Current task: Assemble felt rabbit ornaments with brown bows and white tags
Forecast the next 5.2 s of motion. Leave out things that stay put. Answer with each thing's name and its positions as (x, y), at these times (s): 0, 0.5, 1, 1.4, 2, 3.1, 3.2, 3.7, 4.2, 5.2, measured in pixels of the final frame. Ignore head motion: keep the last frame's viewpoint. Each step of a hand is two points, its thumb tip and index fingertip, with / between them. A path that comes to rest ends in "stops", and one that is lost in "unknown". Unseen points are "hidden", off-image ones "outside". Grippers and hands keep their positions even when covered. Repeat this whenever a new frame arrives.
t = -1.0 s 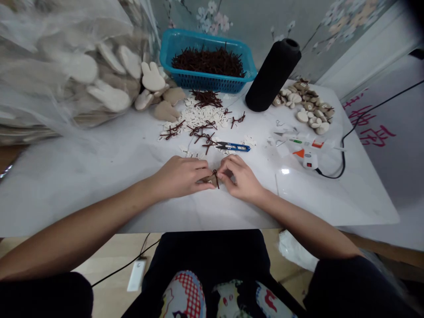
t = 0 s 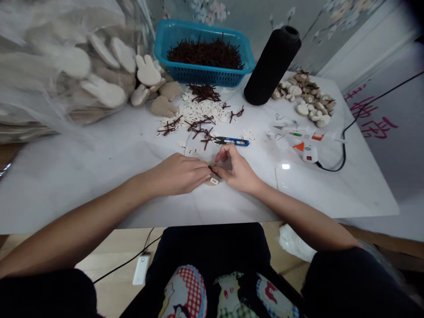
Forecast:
felt rabbit with brown bow and white tag: (213, 177) (212, 177) (213, 175) (214, 168) (219, 174) (223, 172) (221, 172) (224, 176) (227, 175) (228, 180)
blue thread snips: (232, 141) (232, 141) (232, 141) (232, 141) (232, 141) (225, 141) (223, 139) (251, 148) (243, 179) (240, 182)
left hand: (208, 175)/(203, 177) (211, 183)/(205, 176) (209, 179)/(209, 176) (207, 179)/(213, 177) (215, 166)/(206, 176) (219, 173)/(230, 170) (218, 169)/(227, 162) (221, 172)/(225, 178) (223, 173)/(226, 177) (222, 178)/(226, 178)
right hand: (217, 169)/(221, 159) (224, 172)/(220, 167) (227, 171)/(214, 158) (230, 166)/(221, 143) (242, 158)/(234, 143) (227, 142)/(228, 136) (226, 141)/(227, 138) (259, 150)/(253, 149) (247, 184)/(238, 173) (244, 186)/(236, 177)

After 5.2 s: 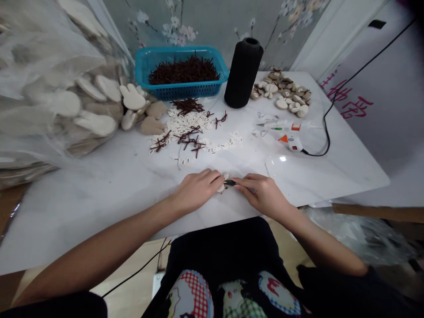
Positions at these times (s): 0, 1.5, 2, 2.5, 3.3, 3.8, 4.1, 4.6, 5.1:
felt rabbit with brown bow and white tag: (223, 183) (212, 175) (212, 175) (212, 175) (200, 167) (201, 165) (219, 143) (279, 72) hidden
plain tan and white felt rabbit: (152, 126) (152, 126) (152, 126) (152, 126) (152, 126) (152, 126) (152, 126) (131, 121) (216, 170)
blue thread snips: (234, 183) (206, 145) (200, 141) (205, 142) (214, 144) stops
left hand: (217, 182)/(221, 182) (269, 100)/(264, 107) (270, 101)/(262, 103) (240, 135)/(236, 131) (198, 158)/(198, 166) (201, 167)/(196, 164) (201, 167)/(194, 153) (137, 127)/(146, 121) (199, 183)/(213, 182)
right hand: (238, 186)/(230, 179) (207, 146)/(203, 139) (202, 143)/(197, 135) (212, 140)/(206, 134) (209, 163)/(202, 155) (202, 156)/(208, 166) (230, 139)/(232, 149) (278, 72)/(284, 67) (242, 176)/(233, 159)

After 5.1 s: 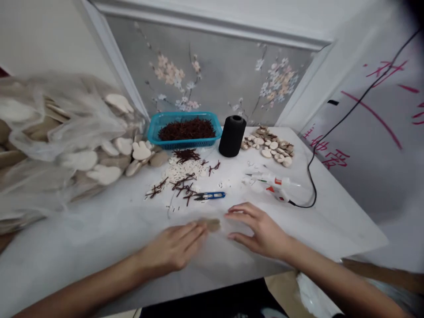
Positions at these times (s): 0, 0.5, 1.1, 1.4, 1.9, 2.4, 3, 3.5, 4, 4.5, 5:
plain tan and white felt rabbit: (209, 224) (215, 235) (207, 235) (206, 236) (204, 238) (202, 238) (226, 202) (231, 187) (202, 224) (202, 251) (200, 274)
black thread spool: (232, 136) (232, 136) (232, 136) (232, 136) (232, 136) (232, 136) (232, 136) (232, 136) (231, 154) stops
left hand: (191, 241)/(205, 239) (213, 250)/(218, 242) (201, 253)/(208, 241) (201, 258)/(207, 240) (191, 260)/(199, 244) (179, 200)/(181, 200) (211, 146)/(212, 150) (209, 197)/(215, 195) (191, 246)/(201, 243) (192, 273)/(206, 263) (212, 246)/(210, 252)
right hand: (232, 239)/(224, 218) (218, 248)/(217, 241) (218, 242)/(214, 241) (215, 243)/(212, 242) (215, 243)/(213, 249) (216, 242)/(208, 247) (234, 209)/(235, 212) (241, 194)/(241, 199) (214, 226)/(214, 235) (217, 256)/(216, 268) (220, 277)/(218, 290)

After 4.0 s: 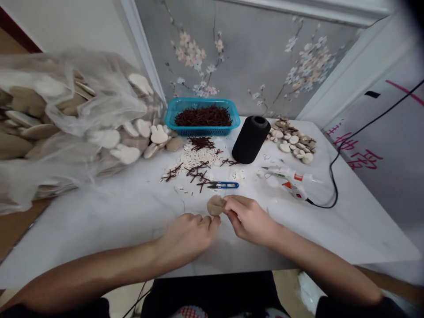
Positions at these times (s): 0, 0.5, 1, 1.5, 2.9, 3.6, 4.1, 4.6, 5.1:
plain tan and white felt rabbit: (216, 206) (216, 230) (215, 250) (213, 254) (234, 219) (231, 235) (239, 226) (237, 224) (236, 214)
left hand: (204, 225)/(212, 225) (205, 249)/(218, 243) (224, 228)/(221, 233) (221, 225)/(219, 228) (231, 226)/(227, 237) (242, 234)/(247, 220) (237, 224)/(227, 225) (233, 217)/(220, 223) (239, 214)/(217, 215)
right hand: (228, 210)/(228, 218) (230, 238)/(229, 248) (234, 257)/(231, 268) (231, 259)/(228, 269) (247, 224)/(243, 226) (239, 243)/(235, 245) (255, 229)/(253, 233) (254, 230)/(257, 237) (236, 217)/(240, 226)

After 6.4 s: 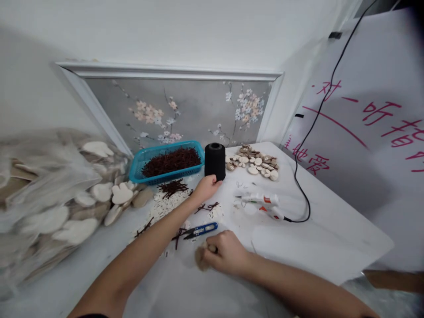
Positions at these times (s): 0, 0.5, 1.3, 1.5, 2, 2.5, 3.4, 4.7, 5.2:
plain tan and white felt rabbit: (202, 257) (212, 220) (159, 192) (158, 189) (176, 206) (181, 217) (186, 221) (181, 234) (178, 249)
left hand: (222, 181)/(213, 185) (211, 253)/(200, 259) (157, 193)/(154, 192) (157, 189)/(153, 190) (182, 207)/(180, 206) (178, 221)/(180, 211) (187, 222)/(188, 221) (172, 235)/(174, 240) (168, 253)/(173, 264)
right hand: (206, 253)/(212, 261) (214, 213)/(223, 225) (181, 193)/(186, 211) (175, 209)/(184, 221) (187, 200)/(197, 213) (189, 194)/(199, 204) (194, 203)/(196, 215) (187, 213)/(196, 223) (182, 228)/(193, 238)

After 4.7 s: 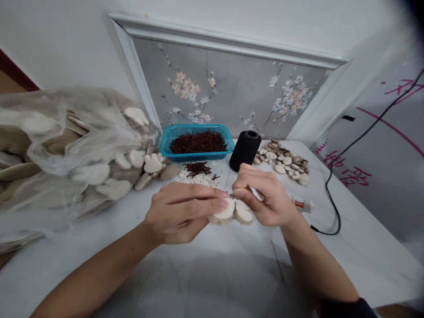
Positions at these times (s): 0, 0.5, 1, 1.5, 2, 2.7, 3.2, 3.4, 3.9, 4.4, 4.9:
plain tan and white felt rabbit: (231, 211) (229, 226) (226, 218) (218, 185) (227, 193) (232, 204) (227, 196) (225, 195) (221, 199) (225, 193) (223, 184)
left hand: (221, 210)/(229, 216) (216, 227)/(228, 240) (211, 231)/(220, 219) (220, 189)/(217, 188) (216, 199)/(217, 191) (217, 210)/(230, 208) (216, 198)/(223, 199) (216, 194)/(220, 197) (212, 191)/(214, 195) (215, 191)/(224, 194) (216, 187)/(219, 189)
right hand: (237, 192)/(242, 204) (235, 206)/(243, 219) (229, 205)/(234, 217) (222, 196)/(222, 204) (223, 199)/(220, 180) (236, 196)/(230, 193) (234, 190)/(226, 190) (233, 190)/(225, 189) (227, 193)/(219, 188) (220, 199)/(224, 198) (218, 194)/(230, 199)

